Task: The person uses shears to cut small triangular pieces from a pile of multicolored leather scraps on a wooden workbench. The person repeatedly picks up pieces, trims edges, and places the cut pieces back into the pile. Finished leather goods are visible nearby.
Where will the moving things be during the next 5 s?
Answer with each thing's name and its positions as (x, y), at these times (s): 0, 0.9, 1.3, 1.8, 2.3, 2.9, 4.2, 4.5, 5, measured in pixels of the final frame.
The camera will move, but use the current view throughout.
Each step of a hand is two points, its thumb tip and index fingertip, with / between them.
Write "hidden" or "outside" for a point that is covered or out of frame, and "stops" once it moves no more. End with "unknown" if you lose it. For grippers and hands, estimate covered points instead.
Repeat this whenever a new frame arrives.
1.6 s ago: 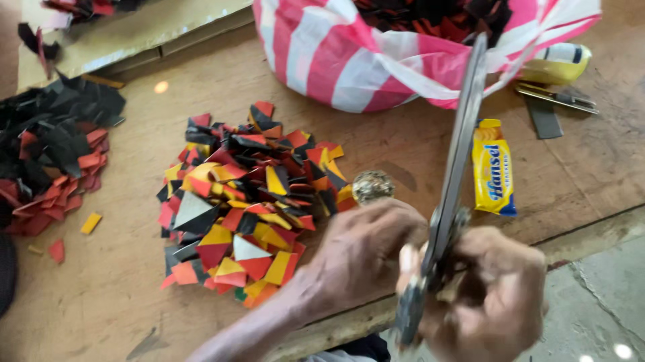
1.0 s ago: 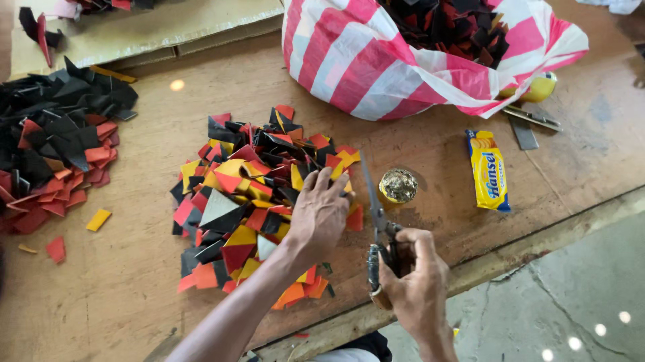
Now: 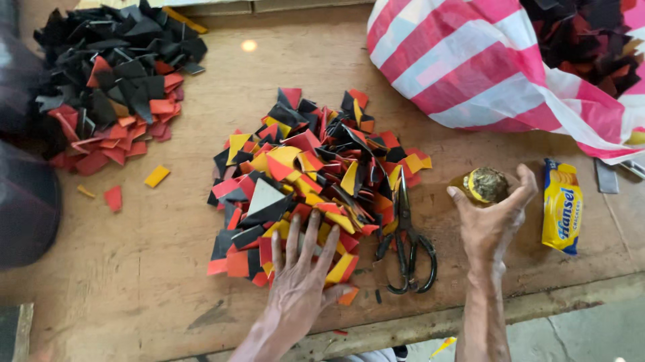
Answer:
large black-handled shears: (404, 231) (415, 223) (414, 222) (414, 220) (414, 220) (414, 220) (446, 238) (390, 245) (358, 227)
white and red pointed leather piece: (313, 246) (313, 246) (313, 246) (313, 246) (313, 246) (313, 246) (317, 203) (318, 206) (299, 221)
pile of multicolored leather scraps: (310, 191) (304, 193) (304, 193) (304, 193) (304, 193) (308, 160) stops
pile of black and red leather scraps: (116, 85) (116, 85) (116, 85) (103, 69) (107, 79) stops
small red leather scrap: (113, 198) (112, 189) hidden hidden hidden (122, 161) stops
left hand: (352, 289)/(336, 225) (193, 206)/(145, 187) (188, 199)/(120, 177) (122, 120)/(77, 88) (154, 145)/(97, 123) (309, 236)/(282, 171) (320, 219)/(302, 196) (309, 209)/(302, 200) (292, 225)/(287, 214)
right hand: (447, 191)/(523, 166) (412, 251)/(435, 231) (344, 255)/(362, 219) (77, 150)/(105, 108) (218, 245)/(203, 200) (305, 246)/(336, 154) (430, 261)/(443, 253) (378, 282)/(380, 273) (350, 250)/(357, 248)

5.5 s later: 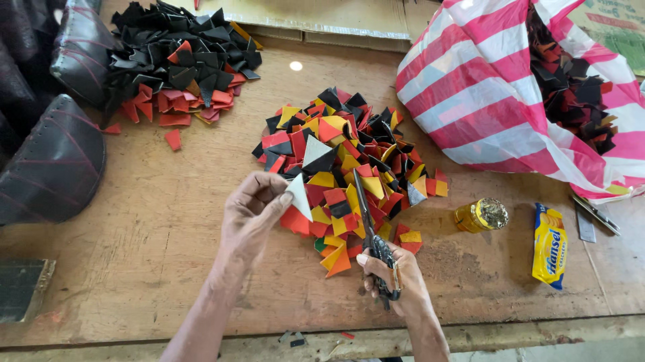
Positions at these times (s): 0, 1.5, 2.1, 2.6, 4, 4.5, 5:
large black-handled shears: (372, 241) (407, 235) (416, 234) (415, 233) (353, 242) stops
white and red pointed leather piece: (296, 205) (306, 175) (293, 176) (299, 178) (297, 179) (304, 182) (307, 180)
left hand: (289, 197)/(285, 186) (307, 175)/(310, 169) (305, 183)/(298, 162) (306, 186)/(303, 167) (299, 181)/(294, 167) (276, 165)/(298, 164) (304, 186)/(303, 161)
right hand: (360, 257)/(366, 259) (384, 251)/(393, 251) (401, 244)/(401, 244) (400, 245)/(402, 244) (339, 267)/(350, 268) stops

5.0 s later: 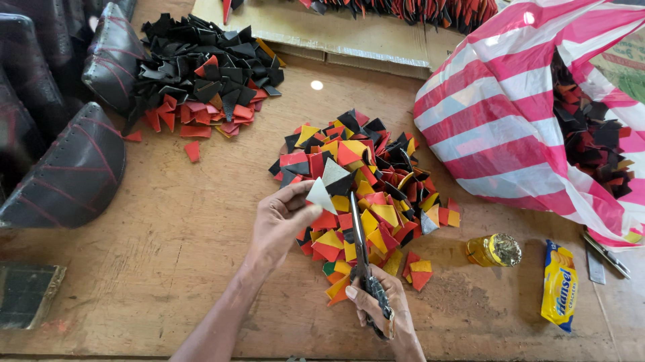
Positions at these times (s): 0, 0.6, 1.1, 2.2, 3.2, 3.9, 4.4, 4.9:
large black-handled shears: (363, 268) (368, 270) (372, 266) (381, 271) (371, 278) (354, 271) stops
white and red pointed leather piece: (321, 203) (318, 196) (311, 195) (317, 199) (323, 191) (336, 196) (339, 195) (342, 197)
left hand: (317, 209)/(318, 183) (305, 203)/(291, 195) (311, 201)/(303, 191) (317, 209)/(307, 182) (323, 209)/(320, 175) (336, 216)/(331, 178) (342, 215)/(339, 184) (347, 220)/(344, 181)
right hand: (347, 288)/(355, 289) (355, 291)/(358, 289) (358, 289)/(362, 288) (366, 291)/(368, 293) (353, 302)/(358, 293) (335, 293)/(345, 284) (335, 286)/(346, 289) (339, 284)/(347, 288)

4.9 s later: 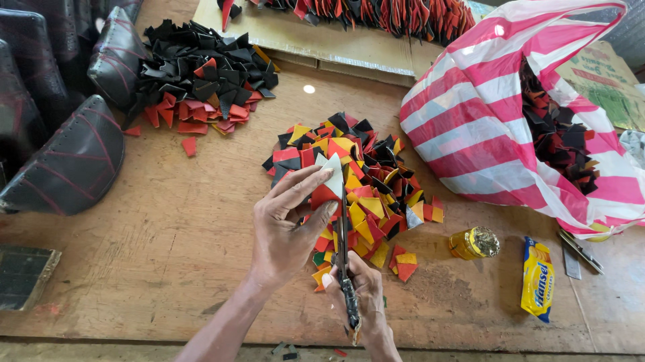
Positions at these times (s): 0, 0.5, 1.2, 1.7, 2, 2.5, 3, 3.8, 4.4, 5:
white and red pointed leather piece: (329, 184) (335, 179) (333, 180) (347, 179) (346, 179) (342, 177) (338, 177) (347, 179) (347, 185) (344, 191)
left hand: (333, 207)/(331, 169) (335, 204)/(329, 164) (334, 205)/(325, 165) (342, 207)/(336, 167) (339, 206)/(335, 165) (336, 206)/(336, 167) (333, 207)/(332, 168) (335, 207)/(338, 170) (337, 215)/(339, 177) (337, 220)/(339, 184)

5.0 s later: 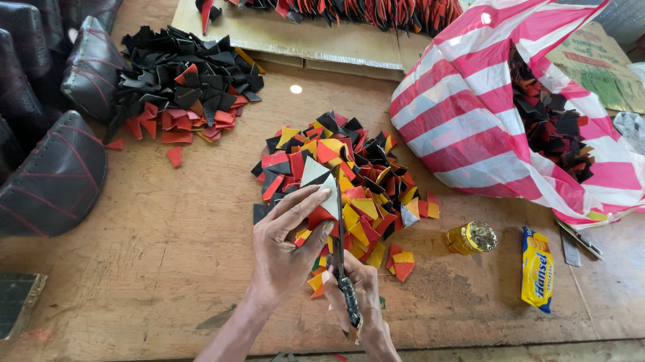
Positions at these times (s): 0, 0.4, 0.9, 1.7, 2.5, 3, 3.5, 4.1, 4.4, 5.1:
large black-handled shears: (340, 259) (346, 258) (413, 249) stops
white and red pointed leather piece: (326, 202) (327, 204) (311, 222) (256, 249) (244, 243) stops
red and black rectangular leather piece: hidden hidden (334, 223) (334, 223) (338, 232) (307, 256) (268, 256) (257, 249) (302, 274) (307, 239)
pile of multicolored leather scraps: (337, 195) (337, 195) (337, 195) (337, 195) (337, 195) (337, 195) (337, 195) (337, 195) (337, 195) (334, 177)
left hand: (327, 226)/(326, 189) (331, 228)/(325, 192) (315, 228)/(308, 213) (255, 251)/(250, 235) (241, 248)/(228, 226) (251, 251)/(249, 236) (265, 263)/(264, 238) (257, 257)/(255, 236) (295, 286)/(306, 272) (303, 249)/(304, 235)
right hand: (327, 276)/(333, 278) (329, 274)/(341, 281) (406, 274)/(424, 266) (333, 251)/(344, 228) (347, 238)/(346, 224) (318, 263)/(318, 250) (296, 300)/(294, 276) (305, 269)/(307, 258) (327, 286)/(343, 237) (313, 252)/(327, 210)

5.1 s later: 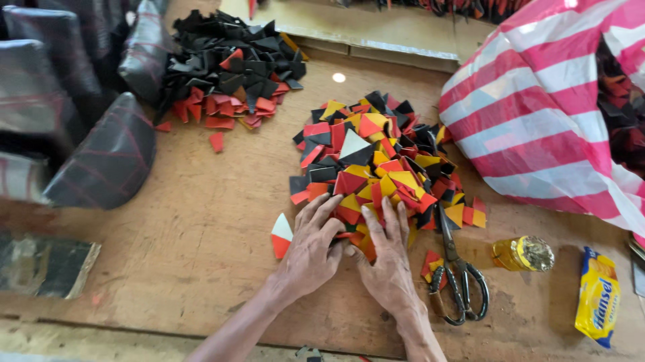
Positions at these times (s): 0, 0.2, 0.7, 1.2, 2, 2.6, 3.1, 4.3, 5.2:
red and black rectangular leather piece: (343, 235) (335, 220) (325, 207) (347, 235) (261, 174) (250, 169) (248, 171) stops
black triangular leather piece: hidden hidden hidden hidden hidden (273, 113) (261, 155) (255, 168) (250, 160)
left hand: (337, 245)/(340, 231) (341, 224)/(337, 215) (337, 227)/(329, 190) (349, 243)/(345, 214) (271, 179)/(262, 163) (257, 169)/(254, 162) (253, 170)/(249, 156) (250, 165)/(251, 159) (242, 160)/(245, 157)
right hand: (347, 248)/(366, 207) (360, 240)/(374, 211) (382, 232)/(381, 218) (368, 234)/(368, 224) (284, 146)/(284, 134) (260, 114)/(257, 105) (269, 158)/(266, 152) (266, 163)/(260, 160) (263, 169)/(261, 156)

